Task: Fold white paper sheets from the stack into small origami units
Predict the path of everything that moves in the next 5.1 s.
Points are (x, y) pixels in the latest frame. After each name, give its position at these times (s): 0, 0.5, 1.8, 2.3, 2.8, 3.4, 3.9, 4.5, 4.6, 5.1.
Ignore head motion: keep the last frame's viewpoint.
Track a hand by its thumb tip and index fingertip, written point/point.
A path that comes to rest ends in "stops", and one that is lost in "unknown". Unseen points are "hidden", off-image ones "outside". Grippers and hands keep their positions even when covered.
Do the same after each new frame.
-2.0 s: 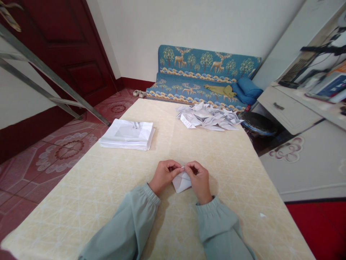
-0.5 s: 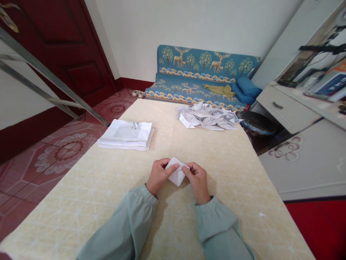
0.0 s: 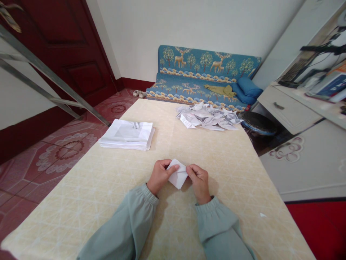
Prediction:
small folded white paper: (177, 174) (178, 174) (179, 181) (177, 182) (176, 178) (177, 178) (176, 180) (184, 157) (186, 159) (190, 165)
left hand: (179, 166)/(178, 170) (179, 164)/(177, 170) (181, 167)/(178, 176) (180, 166)/(178, 170) (176, 162)/(174, 167) (177, 163)/(175, 168) (175, 161)/(173, 169) (177, 161)/(173, 162) (180, 164)/(176, 165) (183, 170)/(180, 171)
right hand: (187, 167)/(186, 176) (184, 167)/(185, 166) (183, 168)/(184, 168) (180, 170)/(181, 170) (180, 170)/(181, 175) (178, 173)/(177, 176) (182, 170)/(177, 166) (186, 166)/(188, 158) (185, 166)/(187, 160) (187, 166)/(188, 166)

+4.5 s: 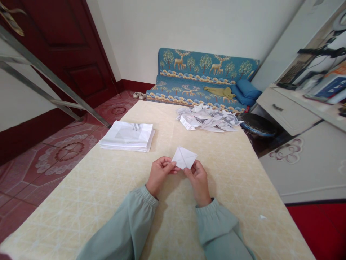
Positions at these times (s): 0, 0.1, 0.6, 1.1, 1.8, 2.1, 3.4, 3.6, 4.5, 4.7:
small folded white paper: (184, 158) (186, 160) (190, 166) (182, 168) (181, 171) (183, 167) stops
left hand: (177, 163)/(173, 164) (180, 165)/(176, 166) (183, 171)/(180, 172) (175, 170)/(179, 161) (176, 176)/(180, 173) (181, 170)/(180, 172) (180, 164)/(177, 166) (180, 164)/(177, 166) (180, 164)/(178, 161) (180, 164)/(179, 161)
right hand: (186, 167)/(188, 160) (185, 167)/(187, 162) (187, 167)/(188, 167) (188, 167)/(183, 167) (189, 177)/(184, 176) (187, 171)/(185, 174) (187, 166)/(189, 169) (187, 166)/(189, 168) (187, 164)/(187, 165) (186, 164)/(187, 166)

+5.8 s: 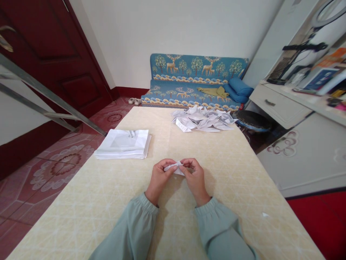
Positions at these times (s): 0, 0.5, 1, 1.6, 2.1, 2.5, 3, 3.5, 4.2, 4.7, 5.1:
left hand: (177, 167)/(175, 164) (180, 169)/(177, 169) (172, 162)/(169, 162) (181, 170)/(179, 170) (180, 170)/(179, 173) (179, 173)/(179, 176) (178, 173)/(179, 176) (176, 165)/(173, 165) (170, 164)/(170, 166) (170, 164)/(170, 168) (175, 167)/(173, 168)
right hand: (182, 166)/(183, 164) (181, 166)/(179, 168) (177, 169)/(179, 164) (181, 166)/(181, 168) (180, 167)/(178, 167) (181, 168)/(180, 170) (181, 169)/(179, 170) (182, 169)/(178, 171) (182, 170)/(178, 172) stops

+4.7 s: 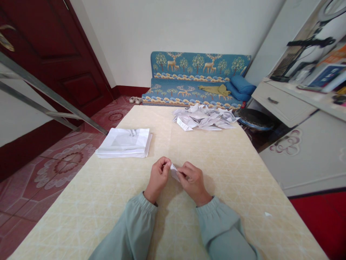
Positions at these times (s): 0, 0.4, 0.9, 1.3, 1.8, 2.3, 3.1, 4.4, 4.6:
small folded white paper: (175, 172) (177, 171) (174, 174) (174, 173) (176, 172) (178, 165) (181, 175) (179, 161) (178, 160)
left hand: (171, 163)/(171, 167) (176, 165)/(175, 167) (174, 164)/(172, 167) (173, 165)/(168, 164) (179, 168)/(178, 168) (171, 163)/(171, 162) (183, 174)/(182, 163) (174, 164)/(171, 161) (172, 165)/(170, 163)
right hand: (180, 172)/(176, 174) (182, 170)/(178, 174) (178, 173)/(175, 176) (177, 173)/(174, 176) (181, 170)/(177, 173) (183, 165)/(183, 165) (183, 165)/(182, 163) (188, 162)/(187, 161) (188, 163)/(187, 161)

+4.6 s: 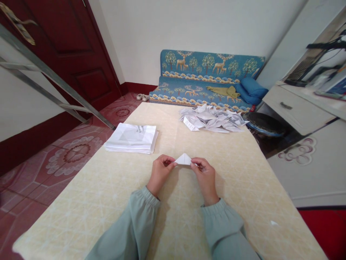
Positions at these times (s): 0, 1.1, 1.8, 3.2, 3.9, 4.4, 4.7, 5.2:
small folded white paper: (184, 160) (185, 164) (185, 164) (185, 164) (188, 163) (186, 168) (183, 169) (179, 164)
left hand: (177, 163)/(175, 162) (176, 164)/(177, 165) (176, 164)/(177, 163) (180, 166)/(180, 160) (181, 165)/(182, 169) (184, 166)/(183, 166) (182, 164)/(180, 167) (176, 158)/(179, 158)
right hand: (193, 163)/(192, 161) (191, 166)/(190, 162) (193, 167)/(190, 160) (186, 168)/(190, 171) (186, 166)/(189, 169) (184, 169)/(185, 175) (182, 170)/(183, 174) (188, 166)/(183, 170)

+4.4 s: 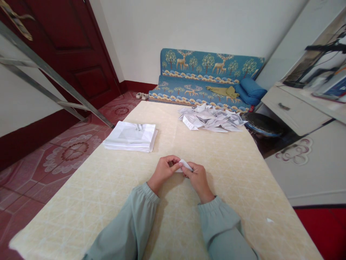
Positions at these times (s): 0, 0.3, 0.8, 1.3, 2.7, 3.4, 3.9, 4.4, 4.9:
small folded white paper: (184, 166) (182, 167) (177, 162) (179, 167) (183, 165) stops
left hand: (183, 164)/(182, 164) (181, 163)/(179, 165) (175, 156)/(178, 157) (178, 160)/(184, 160) (172, 153)/(174, 149) (179, 158)/(179, 165) (182, 162)/(187, 157) stops
right hand: (182, 167)/(184, 174) (181, 168)/(181, 172) (187, 164)/(182, 168) (182, 168)/(181, 171) (188, 163)/(189, 173) (187, 162)/(184, 165) (188, 161)/(183, 162) stops

